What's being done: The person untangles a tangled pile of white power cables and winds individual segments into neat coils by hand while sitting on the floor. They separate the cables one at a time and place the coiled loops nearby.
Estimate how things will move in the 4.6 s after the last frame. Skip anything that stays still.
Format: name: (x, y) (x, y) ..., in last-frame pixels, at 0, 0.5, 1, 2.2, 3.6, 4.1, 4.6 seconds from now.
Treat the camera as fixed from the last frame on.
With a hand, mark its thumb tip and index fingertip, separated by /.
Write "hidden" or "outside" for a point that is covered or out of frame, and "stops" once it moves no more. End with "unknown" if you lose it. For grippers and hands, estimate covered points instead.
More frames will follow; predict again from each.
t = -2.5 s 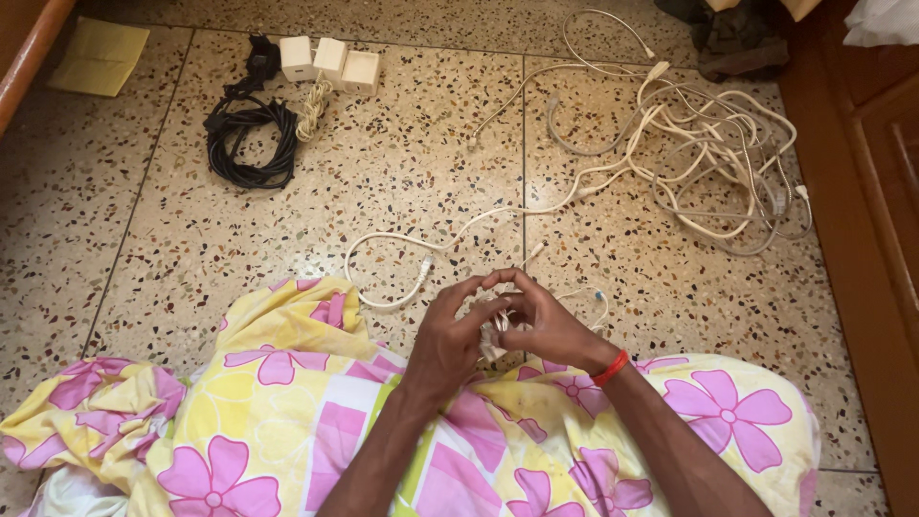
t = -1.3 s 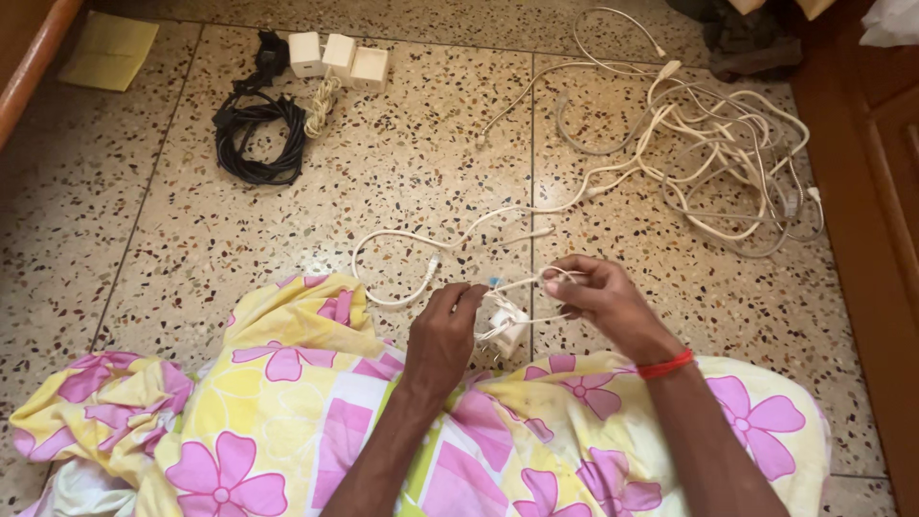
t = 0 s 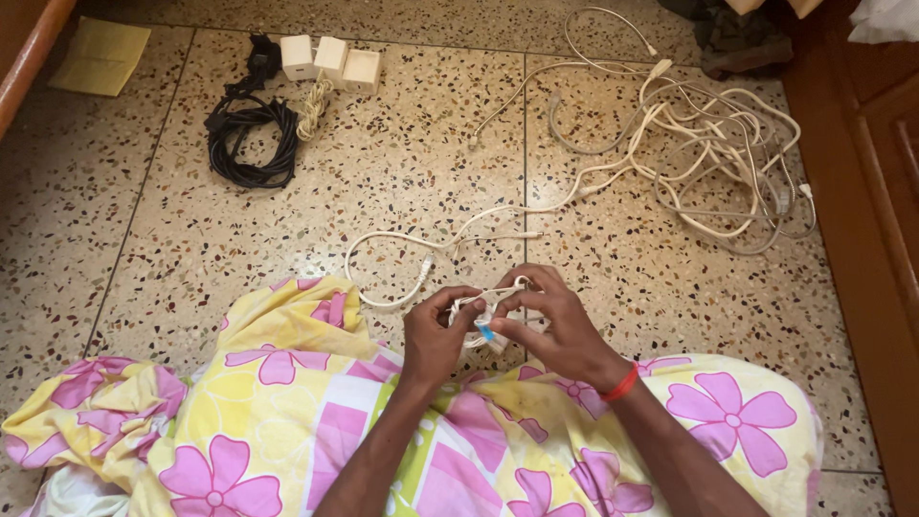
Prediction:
left hand: (481, 304)/(480, 294) (471, 295)/(469, 297) (477, 300)/(475, 300) (466, 301)/(488, 298) (489, 320)/(497, 304) (467, 299)/(470, 293) (474, 303)/(472, 292)
right hand: (497, 331)/(502, 319) (700, 231)/(668, 248) (515, 336)/(527, 326) (543, 296)/(517, 262) (507, 314)/(506, 303) (508, 321)/(502, 302) (512, 314)/(509, 302)

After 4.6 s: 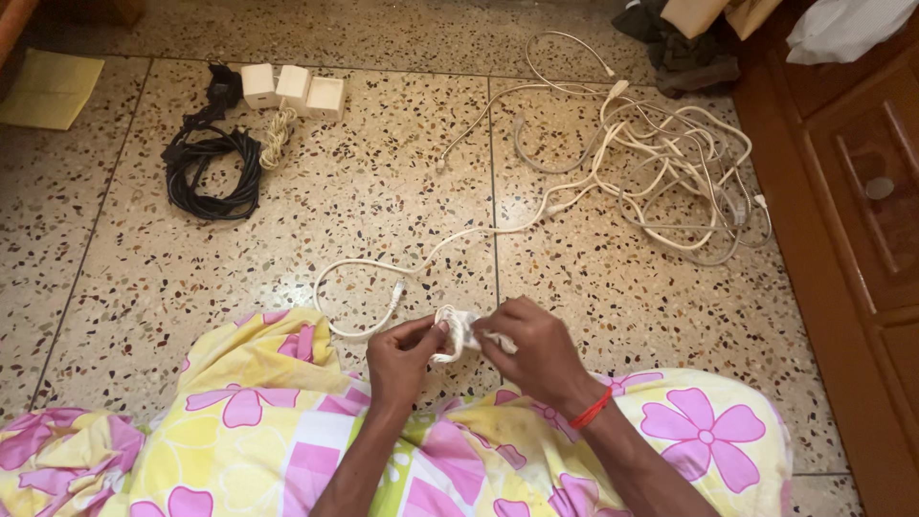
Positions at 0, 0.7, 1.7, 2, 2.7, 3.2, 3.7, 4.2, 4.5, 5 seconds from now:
white charger with thin blue-tagged cable: (455, 332) (465, 345) (443, 346) (450, 341) (452, 336) (462, 340) (468, 340) (474, 340) (477, 340) (488, 348)
left hand: (443, 328)/(441, 317) (453, 348)/(463, 323) (443, 321)/(439, 320) (443, 323)/(441, 323) (446, 326)/(441, 312) (451, 340)/(453, 314) (461, 342)/(467, 324) (460, 347)/(470, 313) (466, 346)/(470, 322) (465, 357)/(483, 328)
right hand: (480, 339)/(477, 327) (493, 341)/(476, 313) (459, 360)/(479, 342) (452, 357)/(478, 346) (480, 361)/(486, 348) (497, 392)/(465, 339) (481, 341)/(489, 301) (481, 328)/(475, 308) (480, 345)/(466, 314) (522, 303)/(510, 288)

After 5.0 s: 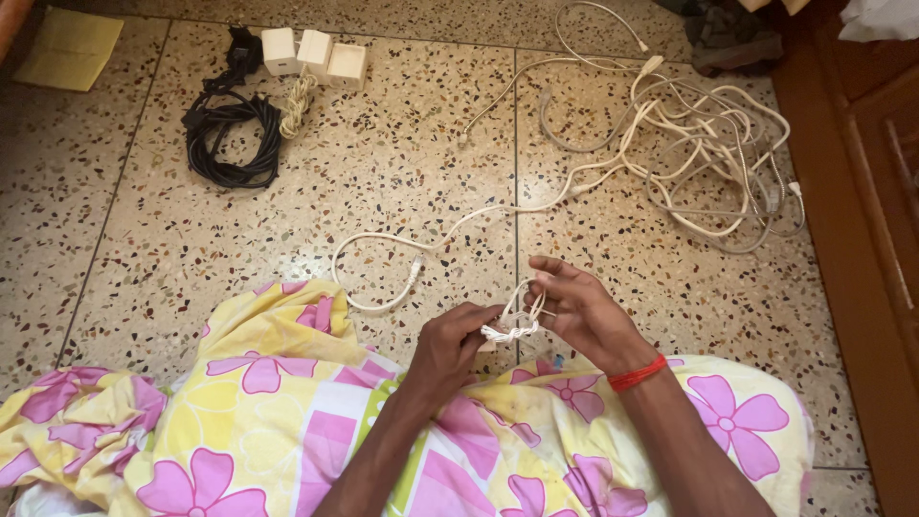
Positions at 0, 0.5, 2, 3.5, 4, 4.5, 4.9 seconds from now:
white charger with thin blue-tagged cable: (507, 326) (503, 335) (500, 336) (496, 317) (507, 332) (503, 338) (487, 329)
left hand: (483, 333)/(502, 305) (478, 332)/(495, 317) (469, 330)/(493, 314) (494, 327)/(499, 310) (489, 334)/(503, 323) (488, 333)/(506, 319) (472, 310)/(484, 298)
right hand: (544, 282)/(531, 266) (547, 291)/(535, 282) (514, 312)/(516, 265) (506, 304)/(527, 317) (557, 269)/(535, 239) (524, 320)/(519, 309) (494, 363)/(487, 313)

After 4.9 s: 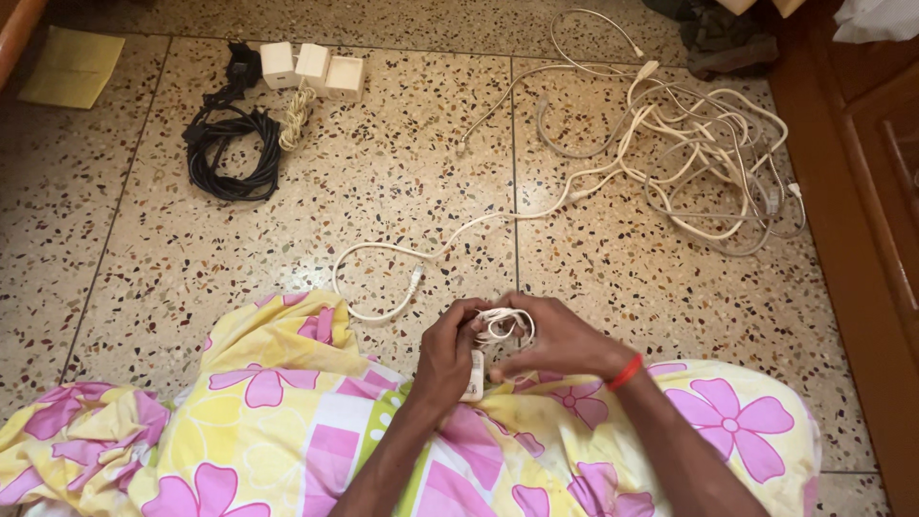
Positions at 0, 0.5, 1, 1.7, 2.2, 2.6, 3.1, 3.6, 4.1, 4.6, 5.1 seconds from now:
white charger with thin blue-tagged cable: (490, 337) (474, 333) (472, 332) (479, 334) (476, 331) (483, 325) (487, 332) (469, 327) (466, 339) (466, 328) (470, 328)
left hand: (474, 319)/(486, 307) (462, 314)/(470, 312) (456, 319)/(462, 321) (478, 317)/(479, 323) (477, 314)/(480, 316) (474, 308)/(482, 314) (479, 321)/(487, 329) (457, 298)/(464, 323) (459, 310)/(472, 321) (454, 300)/(455, 286) (459, 302)/(463, 287)
right hand: (496, 372)/(489, 322) (554, 267)/(550, 272) (874, 215)/(834, 205) (520, 339)/(518, 274) (494, 330)/(497, 320) (498, 333)/(501, 329) (533, 280)/(519, 282) (523, 293)/(525, 288) (473, 370)/(472, 362) (477, 347)/(479, 338) (505, 303)/(506, 299)

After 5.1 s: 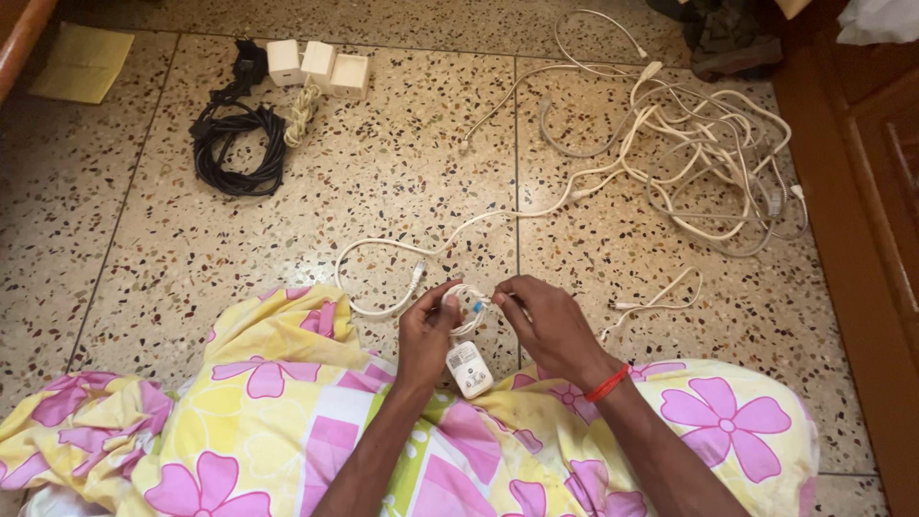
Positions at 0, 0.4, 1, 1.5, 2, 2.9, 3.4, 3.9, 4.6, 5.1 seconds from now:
white charger with thin blue-tagged cable: (465, 325) (470, 324) (480, 334) (489, 326) (476, 328) (490, 327) (493, 326) (477, 318) stops
left hand: (455, 299)/(460, 284) (465, 309)/(467, 281) (469, 310)/(478, 300) (491, 338)/(493, 314) (473, 317)/(474, 295) (499, 337)/(499, 317) (481, 314)/(482, 320) (463, 304)/(465, 283) (453, 307)/(444, 265) (465, 311)/(458, 278)
right hand: (500, 300)/(501, 296) (493, 315)/(487, 302) (492, 294)/(489, 288) (511, 275)/(509, 272) (485, 322)/(494, 312) (511, 283)/(516, 281) (499, 288)/(499, 290) (496, 306)/(477, 314) (484, 349)/(496, 340) (479, 326)/(477, 313)

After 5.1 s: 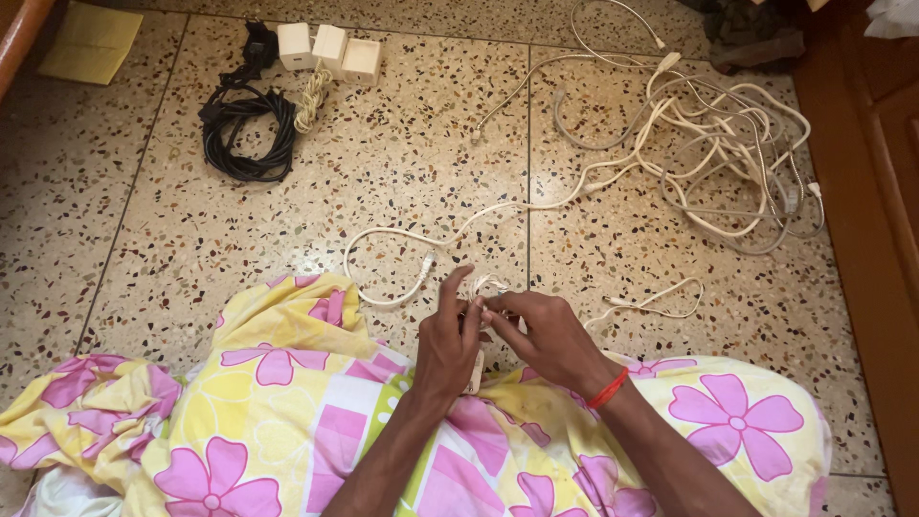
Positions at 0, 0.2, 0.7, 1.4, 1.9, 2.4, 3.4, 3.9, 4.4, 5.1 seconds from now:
white charger with thin blue-tagged cable: (482, 309) (484, 308) (479, 309) (487, 312) (490, 314) (473, 309) (471, 323) (466, 322) (460, 321) (459, 320)
left hand: (476, 304)/(469, 271) (477, 301)/(476, 285) (470, 296)/(462, 275) (457, 312)/(480, 267) (490, 319)/(484, 295) (466, 304)/(460, 284) (453, 298)/(465, 295) (442, 283)/(454, 298) (434, 281)/(442, 291) (437, 285)/(444, 295)
right hand: (490, 319)/(488, 306) (489, 316)/(489, 305) (493, 321)/(486, 304) (555, 257)/(548, 260) (532, 268)/(533, 266) (483, 347)/(470, 330) (480, 341)/(473, 286) (505, 307)/(499, 302) (549, 292)/(544, 280) (567, 305)/(558, 313)

